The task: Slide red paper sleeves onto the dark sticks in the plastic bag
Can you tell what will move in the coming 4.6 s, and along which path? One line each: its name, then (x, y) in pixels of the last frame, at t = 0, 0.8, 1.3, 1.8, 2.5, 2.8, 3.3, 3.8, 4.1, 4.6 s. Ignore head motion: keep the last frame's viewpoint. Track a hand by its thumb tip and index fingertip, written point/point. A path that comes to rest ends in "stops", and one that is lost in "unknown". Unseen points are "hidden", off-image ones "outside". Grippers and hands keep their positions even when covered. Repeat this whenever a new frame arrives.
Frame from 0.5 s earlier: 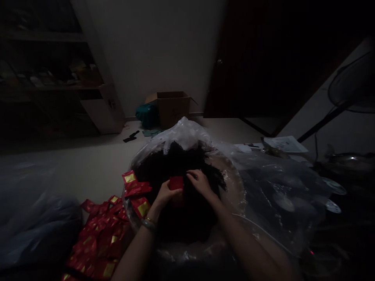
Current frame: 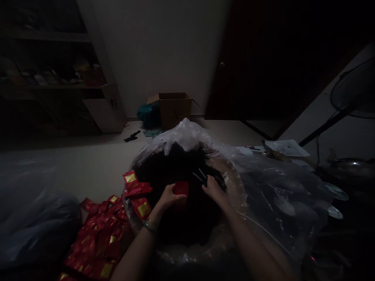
black corded heat sealer: (206, 182) (187, 184) (190, 184) (188, 183) (188, 184) (191, 179) hidden hidden hidden hidden
left hand: (187, 197)/(184, 189) (187, 198)/(185, 190) (187, 197)/(185, 190) (186, 196)/(184, 192) (183, 189)/(183, 186) (183, 187)/(182, 185) (176, 181)/(178, 184) (175, 181)/(179, 183) (177, 184)/(176, 180) (177, 185)/(174, 172)
right hand: (203, 184)/(205, 178) (186, 189)/(184, 185) (189, 190)/(187, 183) (188, 188)/(185, 183) (187, 187)/(185, 183) (189, 184)/(188, 177) (182, 183)/(182, 182) (182, 181)/(180, 185) (183, 181)/(182, 182) (183, 185)/(183, 184)

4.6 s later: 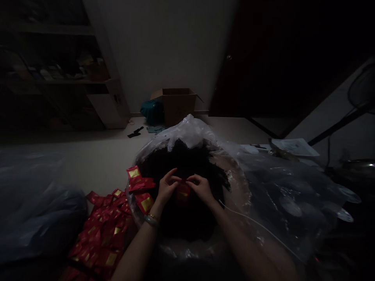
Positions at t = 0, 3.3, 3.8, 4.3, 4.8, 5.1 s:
red packet with gold label: hidden hidden hidden (211, 162) (189, 170) (174, 172)
left hand: (180, 182)/(177, 169) (174, 180)/(177, 178) (174, 180)/(177, 178) (174, 180)/(177, 178) (177, 177)/(174, 170) (169, 174)/(169, 173)
right hand: (186, 181)/(186, 181) (194, 142)/(195, 140) (206, 166)/(209, 163) (206, 157)/(206, 156) (188, 161)/(186, 159) (197, 189)/(198, 171)

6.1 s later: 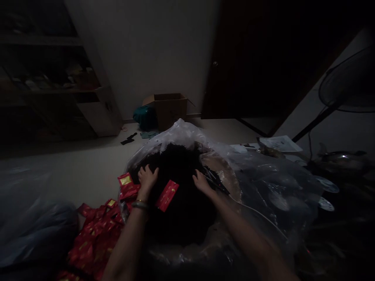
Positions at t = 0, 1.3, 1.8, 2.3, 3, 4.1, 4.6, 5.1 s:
red packet with gold label: (168, 195) (168, 195) (168, 195) (169, 193) (171, 190) (179, 195) (178, 198) (174, 203)
left hand: (157, 170)/(149, 167) (156, 161)/(152, 160) (159, 167)/(162, 162) (163, 212)/(164, 195) (162, 192)/(169, 192) (169, 193)/(160, 181) (177, 197)/(179, 199) (172, 198)/(174, 201)

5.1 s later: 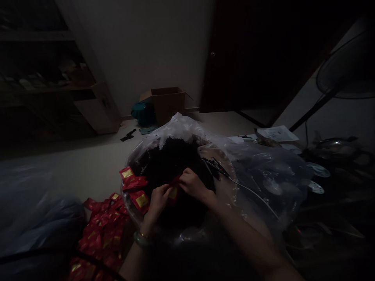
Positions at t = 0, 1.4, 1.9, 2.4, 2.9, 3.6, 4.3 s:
red packet with gold label: (173, 191) (176, 190) (171, 186) (169, 184) (174, 175) (162, 176) (173, 176)
left hand: (172, 187)/(174, 190) (175, 195)/(176, 183) (172, 188)/(169, 180) (170, 187)/(166, 178) (177, 179)/(172, 170) (166, 176)/(161, 169) (175, 180)/(172, 170)
right hand: (177, 183)/(175, 184) (175, 179)/(175, 193) (184, 177)/(184, 163) (186, 180)/(181, 174) (185, 169)/(180, 164) (182, 198)/(173, 174) (187, 170)/(181, 164)

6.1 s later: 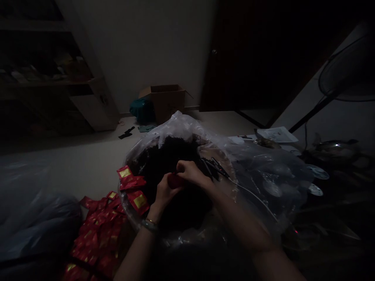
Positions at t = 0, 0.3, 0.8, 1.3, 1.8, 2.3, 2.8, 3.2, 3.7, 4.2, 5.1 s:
red packet with gold label: (175, 180) (171, 180) (176, 179) (176, 178) (178, 178) (176, 181) (174, 185) (175, 187) (175, 188) (174, 188) (175, 193)
black corded heat sealer: (217, 169) (217, 169) (217, 169) (217, 169) (217, 169) (217, 169) (217, 169) (217, 169) (217, 169) (214, 163) (182, 177)
left hand: (181, 186)/(173, 175) (177, 184)/(169, 174) (181, 191)/(179, 179) (181, 189)/(179, 178) (183, 191)/(180, 179) (180, 186)/(180, 179) (176, 177)/(176, 175) (175, 175)/(174, 178) (183, 183)/(180, 180) (181, 182)/(178, 180) (184, 188)/(181, 184)
right hand: (180, 174)/(177, 172) (187, 164)/(183, 159) (178, 172)/(177, 174) (177, 180)/(177, 176) (179, 178)/(180, 177) (177, 171)/(176, 170) (177, 174)/(177, 169) (177, 176)/(177, 174) (194, 164)/(192, 160) (212, 165)/(214, 159) (181, 180)/(181, 182)

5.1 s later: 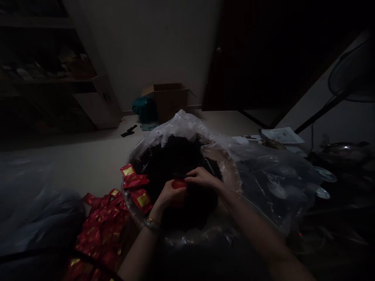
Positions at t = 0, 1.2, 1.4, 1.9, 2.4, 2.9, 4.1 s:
black corded heat sealer: (187, 176) (188, 176) (187, 176) (186, 179) (198, 174) stops
left hand: (187, 188)/(185, 183) (187, 188)/(185, 183) (188, 187)/(185, 184) (185, 182)/(183, 182) (181, 179)/(180, 179) (179, 178)/(179, 187) (158, 184)/(156, 181)
right hand: (184, 180)/(184, 181) (186, 180)/(184, 178) (186, 180)/(184, 179) (185, 182)/(183, 182) (193, 176)/(195, 173) (179, 179)/(180, 181) (196, 180)/(197, 170)

